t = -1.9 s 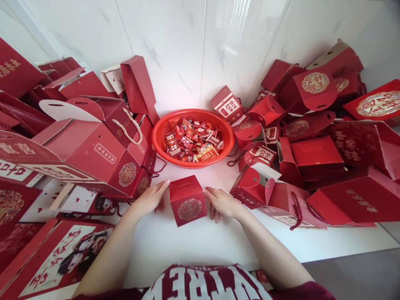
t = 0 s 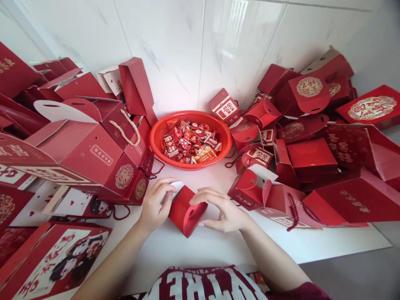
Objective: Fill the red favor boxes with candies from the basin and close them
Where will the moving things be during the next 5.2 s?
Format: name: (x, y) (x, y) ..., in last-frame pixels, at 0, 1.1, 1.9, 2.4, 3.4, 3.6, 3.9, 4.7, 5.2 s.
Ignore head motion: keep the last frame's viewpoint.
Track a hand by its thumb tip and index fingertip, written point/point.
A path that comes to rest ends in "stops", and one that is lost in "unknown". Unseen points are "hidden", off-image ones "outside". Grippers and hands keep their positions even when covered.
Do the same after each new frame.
small red favor box with gold emblem: (186, 209) (189, 197) (188, 196) (192, 202) (192, 200) (192, 202) (193, 198) (193, 194) (191, 189)
left hand: (170, 193)/(178, 195) (193, 221)/(186, 177) (189, 213)/(174, 176) (178, 203)/(179, 192) (194, 222)/(179, 175) (195, 223)/(177, 175) (195, 217)/(181, 177) (195, 211)/(186, 180) (192, 207)/(183, 176)
right hand: (199, 229)/(192, 208) (190, 220)/(190, 214) (201, 195)/(202, 175) (207, 197)/(201, 174) (203, 188)/(201, 184) (203, 186)/(201, 183) (204, 183)/(199, 184) (205, 178)/(198, 183) (205, 124)/(206, 129)

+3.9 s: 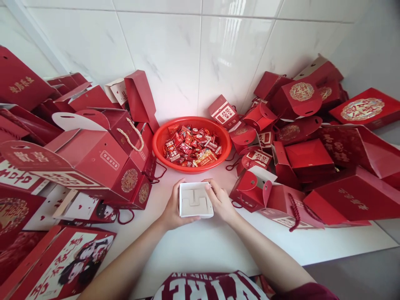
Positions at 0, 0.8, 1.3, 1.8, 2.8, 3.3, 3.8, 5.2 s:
small red favor box with gold emblem: (196, 200) (196, 196) (194, 191) (194, 192) (194, 192) (194, 192) (194, 193) (194, 203)
gold and red snack packet: (205, 157) (205, 157) (205, 157) (205, 157) (207, 159) (175, 135) (173, 145) (173, 145)
left hand: (198, 219)/(184, 180) (198, 213)/(188, 183) (195, 209)/(186, 179) (194, 210)/(186, 179) (194, 210)/(186, 179) (194, 210)/(186, 179) (194, 209)/(185, 179) (178, 162)/(192, 163)
right hand: (206, 185)/(201, 187) (207, 180)/(201, 185) (205, 129)/(207, 133) (192, 135)/(191, 139) (198, 161)/(199, 156) (196, 125)/(194, 126) (201, 145)/(205, 144) (194, 169)/(188, 168)

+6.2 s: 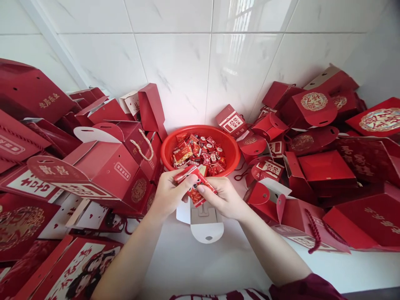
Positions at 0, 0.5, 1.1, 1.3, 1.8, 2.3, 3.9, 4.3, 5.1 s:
small red favor box with gold emblem: (204, 217) (204, 217) (204, 217) (204, 217) (204, 217) (209, 216) (208, 205) (208, 205) (211, 210)
red snack packet with black character: (194, 183) (201, 181) (202, 187) (204, 188) (201, 189) (201, 211) (204, 211) stops
small red candy with round emblem: hidden hidden hidden hidden hidden hidden hidden (205, 142) (216, 211)
left hand: (200, 177)/(194, 188) (209, 189)/(204, 195) (208, 193)/(199, 202) (209, 189)/(198, 198) (207, 188)/(201, 194) (207, 233)/(207, 186) (210, 225)/(197, 189) (207, 224)/(195, 191) (209, 229)/(199, 193)
right hand: (198, 187)/(197, 200) (207, 173)/(205, 190) (206, 175)/(210, 188) (206, 173)/(214, 187) (204, 175)/(210, 187) (211, 200)/(201, 200) (209, 154)/(212, 149) (210, 145)/(202, 141) (232, 206)/(226, 215)

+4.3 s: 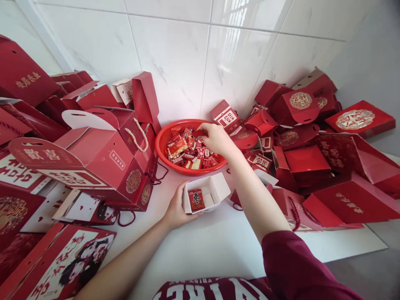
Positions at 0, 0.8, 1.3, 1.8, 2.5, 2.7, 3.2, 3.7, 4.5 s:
small red favor box with gold emblem: (202, 196) (205, 201) (205, 199) (206, 199) (205, 203) (205, 202) (207, 203) (205, 199) (192, 218)
small red candy with round emblem: (200, 136) (209, 202) (209, 203) (209, 203) (209, 203) (209, 203) (209, 203) hidden hidden
small red candy with yellow print: hidden hidden hidden (208, 154) (196, 187) (208, 196) (208, 196) hidden hidden
left hand: (202, 214)/(190, 183) (203, 218)/(194, 184) (203, 217)/(192, 183) (203, 217)/(193, 183) (206, 217)/(196, 184) (205, 219)/(197, 182) (191, 216)/(186, 183) (199, 222)/(197, 200) (185, 227)/(192, 211)
right hand: (206, 138)/(198, 134) (225, 196)/(220, 204) (215, 145)/(211, 148) (202, 155)/(204, 152) (204, 188)/(196, 187) (215, 185)/(208, 184) (247, 216)/(246, 210) (217, 214)/(213, 214) (201, 214)/(195, 212)

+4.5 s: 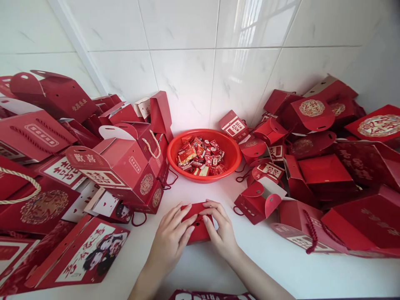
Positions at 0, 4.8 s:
right hand: (206, 218)/(200, 216) (208, 234)/(201, 233)

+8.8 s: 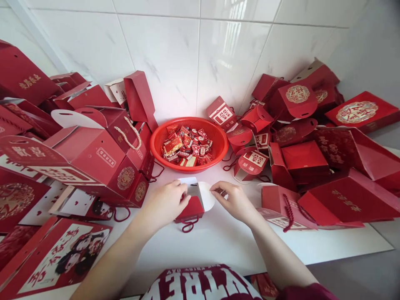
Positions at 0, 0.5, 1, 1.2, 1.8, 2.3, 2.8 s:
small red favor box with cord handles: (191, 203) (194, 197) (197, 201) (196, 202) (196, 206) (198, 212) (195, 209)
left hand: (188, 194)/(184, 201) (184, 189)/(177, 196) (182, 199)/(179, 204) (182, 202)/(189, 193) (185, 191)/(189, 191) (186, 190)/(190, 191) (182, 188)/(186, 187)
right hand: (215, 192)/(212, 193) (212, 189)/(218, 195) (208, 194)/(218, 205) (206, 192)/(211, 197) (205, 189)/(202, 192) (203, 206)/(203, 197) (198, 235)/(190, 194)

